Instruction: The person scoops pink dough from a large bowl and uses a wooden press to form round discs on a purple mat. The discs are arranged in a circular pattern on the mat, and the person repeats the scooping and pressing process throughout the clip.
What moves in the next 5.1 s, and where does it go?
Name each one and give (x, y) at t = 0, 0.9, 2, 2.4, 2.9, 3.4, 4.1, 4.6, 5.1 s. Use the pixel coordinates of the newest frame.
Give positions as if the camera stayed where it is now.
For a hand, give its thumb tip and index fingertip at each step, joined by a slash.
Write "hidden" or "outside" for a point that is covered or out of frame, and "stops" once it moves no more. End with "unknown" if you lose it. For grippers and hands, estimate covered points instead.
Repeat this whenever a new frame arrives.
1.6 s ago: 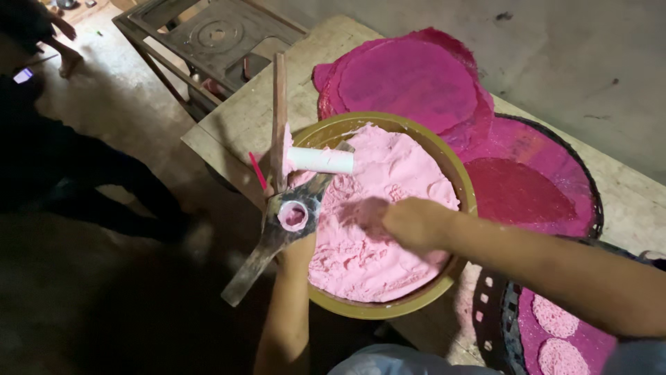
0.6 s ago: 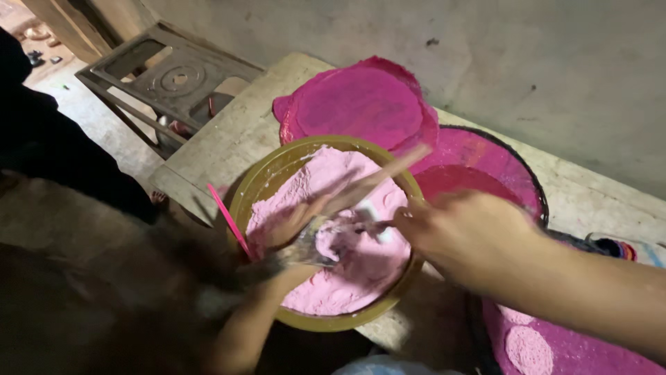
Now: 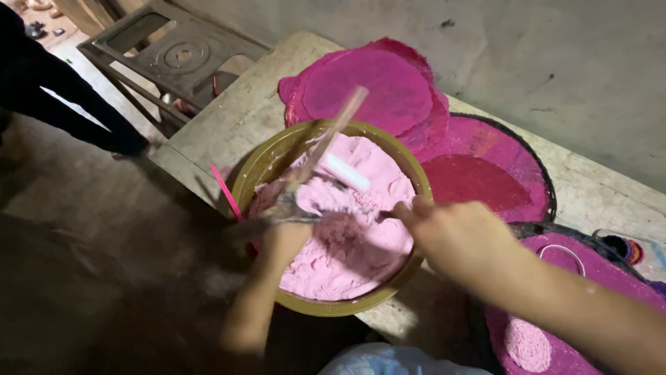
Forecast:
wooden dough press with brass nozzle: (291, 203) (281, 139) outside outside outside outside (620, 345) (603, 314) (579, 302)
wooden-handled spatula: (381, 215) (362, 226) (355, 202) stops
thin white ring mold: (562, 261) (562, 261) (562, 261) (562, 261) (562, 261) (542, 285) (565, 288) (591, 291) (591, 291)
black basket tray with purple mat: (567, 307) (567, 307) (567, 307) (565, 326) (593, 322) (633, 318) stops
left hand: (313, 209)/(306, 188) (293, 152)/(281, 137) outside (534, 239)/(535, 216) (481, 309)/(479, 271) (527, 300)/(529, 297) (552, 246)/(578, 233) (524, 227)/(539, 220) (491, 222)/(509, 223)
right hand: (416, 235)/(401, 213) (380, 248)/(362, 219) outside outside outside outside outside (665, 349)/outside (620, 325)/outside

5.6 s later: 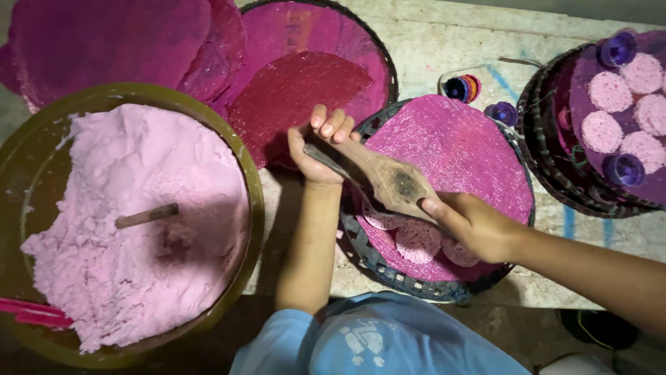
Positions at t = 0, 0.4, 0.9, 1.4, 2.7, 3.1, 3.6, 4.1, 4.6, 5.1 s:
wooden dough press with brass nozzle: (393, 185) (412, 182) (403, 184) (513, 185) (403, 148) (411, 132) (417, 138) (422, 122) (443, 121) (513, 170)
thin white ring mold: (383, 213) (383, 213) (383, 213) (387, 212) (402, 166) (402, 166) (402, 166) (402, 166) (401, 162) (392, 162)
left hand: (298, 126)/(316, 129) (323, 130)/(341, 129) (312, 114)/(340, 108) (383, 238)/(383, 180) (307, 98)/(333, 108) (324, 86)/(343, 98) (329, 93)/(349, 104) (334, 71)/(363, 79) (393, 164)/(403, 151) (383, 188)/(390, 166)
right hand: (427, 202)/(421, 211) (445, 197)/(448, 218) (444, 203)/(431, 214) (568, 238)/(495, 222) (437, 146)/(456, 184) (444, 137)/(457, 157) (449, 139)/(459, 162) (455, 128)/(462, 151) (479, 137)/(475, 166) (543, 204)/(498, 213)

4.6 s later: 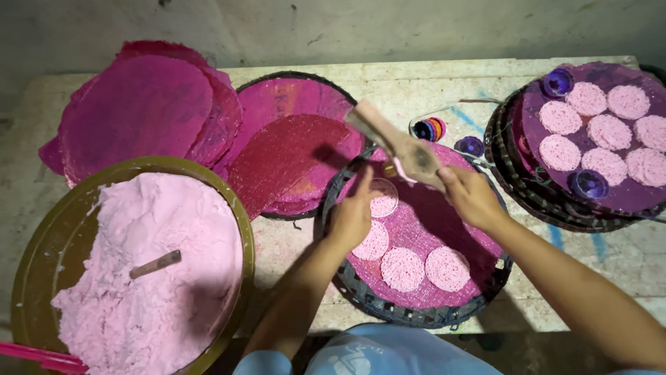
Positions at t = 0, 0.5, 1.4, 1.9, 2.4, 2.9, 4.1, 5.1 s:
wooden dough press with brass nozzle: (411, 158) (479, 195) (522, 214) (495, 231) outside outside outside (100, 313)
wooden-handled spatula: (155, 264) (155, 264) (155, 264) (155, 264) (155, 264) (155, 264) hidden (87, 329)
thin white ring mold: (379, 198) (374, 199) (382, 184) (407, 162) stops
left hand: (372, 200)/(378, 188) (366, 223)/(370, 203) (395, 205)/(374, 158) (459, 256)/(478, 204) outside outside (7, 327)/outside (124, 323)/(114, 294)
right hand: (443, 169)/(447, 195) (510, 223)/(476, 237) (549, 244)/(506, 247) (521, 285)/(519, 266) outside (219, 326)/(187, 328) (118, 276)/(121, 272) (130, 331)/(116, 317)

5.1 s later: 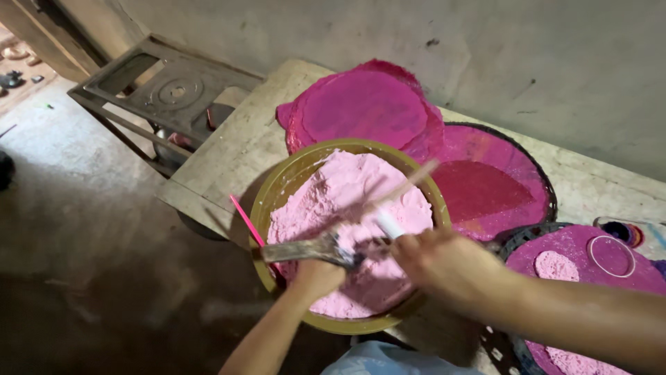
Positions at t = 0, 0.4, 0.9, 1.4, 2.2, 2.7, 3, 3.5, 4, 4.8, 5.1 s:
wooden dough press with brass nozzle: (335, 242) (342, 235) (312, 198) (308, 185) (312, 190) (314, 187) (297, 195) (522, 360) outside outside outside
wooden-handled spatula: (375, 248) (364, 250) (364, 243) (362, 240) (366, 209) (357, 206) (364, 208) (362, 214) stops
left hand: (350, 259)/(348, 234) (359, 246)/(351, 208) (328, 199)/(310, 174) (324, 201)/(291, 167) (339, 216)/(337, 209) (333, 216)/(332, 202) (318, 231)/(323, 223) outside/(521, 343) outside/(632, 362) (500, 279)/(501, 258) (502, 299)/(502, 278)
right hand: (420, 267)/(409, 251) (399, 256)/(391, 239) (381, 258)/(366, 233) (383, 251)/(374, 227) (368, 220)/(368, 200) (361, 216)/(359, 202) (391, 221)/(387, 190) outside outside outside outside

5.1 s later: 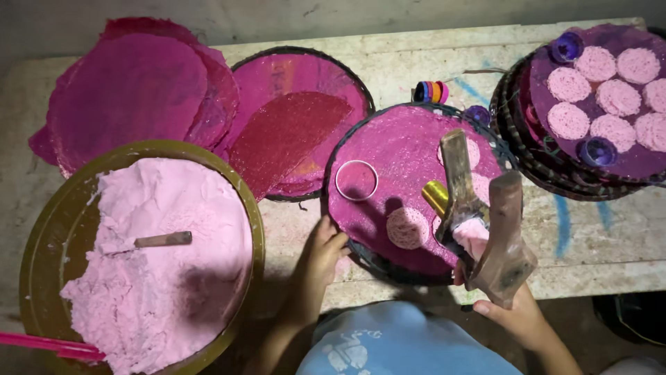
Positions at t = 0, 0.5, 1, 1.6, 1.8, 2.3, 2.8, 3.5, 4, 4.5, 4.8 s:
wooden dough press with brass nozzle: (479, 237) (528, 241) (529, 246) (538, 251) (540, 254) (522, 241) (535, 240) (498, 233) (404, 238) (380, 197) (377, 205)
thin white ring mold: (356, 180) (356, 180) (356, 180) (356, 180) (356, 180) (356, 180) (356, 180) (359, 215) (352, 222) stops
black basket tray with purple mat: (416, 194) (423, 198) (427, 213) (447, 210) (442, 215) (415, 215) stops
left hand: (345, 232)/(342, 211) (356, 248)/(360, 225) (356, 250)/(337, 218) (381, 227)/(383, 217) (370, 233)/(375, 216) (338, 237)/(345, 216) (404, 197)/(391, 179) (345, 216)/(338, 210) (312, 177)/(349, 152) (290, 164)/(303, 142) (271, 191)/(282, 151)
right hand: (480, 306)/(474, 253) (513, 314)/(520, 275) (513, 317)/(521, 281) (516, 318)/(524, 282) (518, 318)/(526, 278) (506, 305)/(499, 261) (514, 303)/(509, 251) (487, 299)/(487, 253) (462, 259)/(433, 264) (418, 189)/(431, 227) (419, 189)/(415, 226)

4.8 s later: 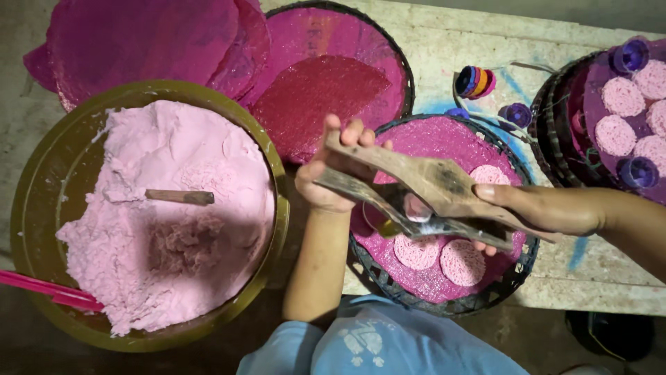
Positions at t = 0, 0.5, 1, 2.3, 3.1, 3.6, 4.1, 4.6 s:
wooden dough press with brass nozzle: (427, 198) (408, 187) (418, 184) (393, 177) (607, 231) (614, 235) (610, 254) (486, 186)
thin white ring mold: (383, 214) (383, 214) (383, 214) (383, 214) (391, 206) (412, 190) (459, 200) (457, 204)
left hand: (313, 166)/(333, 124) (309, 149)/(320, 136) (325, 147)/(340, 136) (304, 114)/(343, 112) (385, 234)/(393, 178) (406, 223)/(413, 165) (466, 213)/(468, 156) (392, 111)/(422, 128)
right hand: (475, 186)/(457, 224) (446, 179)/(459, 234) (452, 184)/(476, 231) (443, 197)/(428, 198) (647, 289)/(592, 227) (657, 295)/(596, 232) (636, 304)/(567, 272) (525, 196)/(522, 231)

